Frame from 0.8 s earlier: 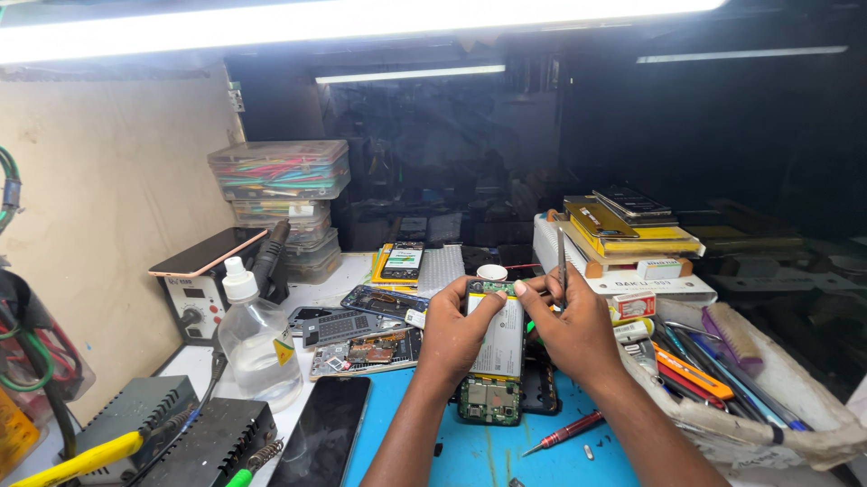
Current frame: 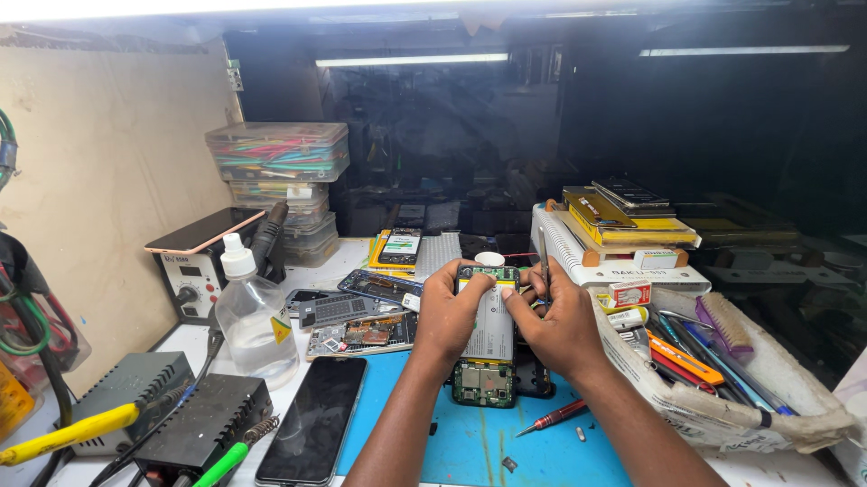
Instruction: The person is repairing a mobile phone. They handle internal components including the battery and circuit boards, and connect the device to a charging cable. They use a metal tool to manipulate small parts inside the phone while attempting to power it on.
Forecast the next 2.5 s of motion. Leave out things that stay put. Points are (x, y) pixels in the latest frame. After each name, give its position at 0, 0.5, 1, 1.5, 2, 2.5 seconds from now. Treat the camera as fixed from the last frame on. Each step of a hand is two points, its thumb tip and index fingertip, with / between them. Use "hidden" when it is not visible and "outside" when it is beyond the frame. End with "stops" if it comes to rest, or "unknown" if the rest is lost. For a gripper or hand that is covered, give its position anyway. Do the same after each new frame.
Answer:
metal tweezers: (545, 262) (608, 254) (581, 255) (570, 261) stops
right hand: (508, 292)/(531, 296) (590, 245)/(573, 255) (540, 259)/(557, 249) (529, 269)/(545, 256) stops

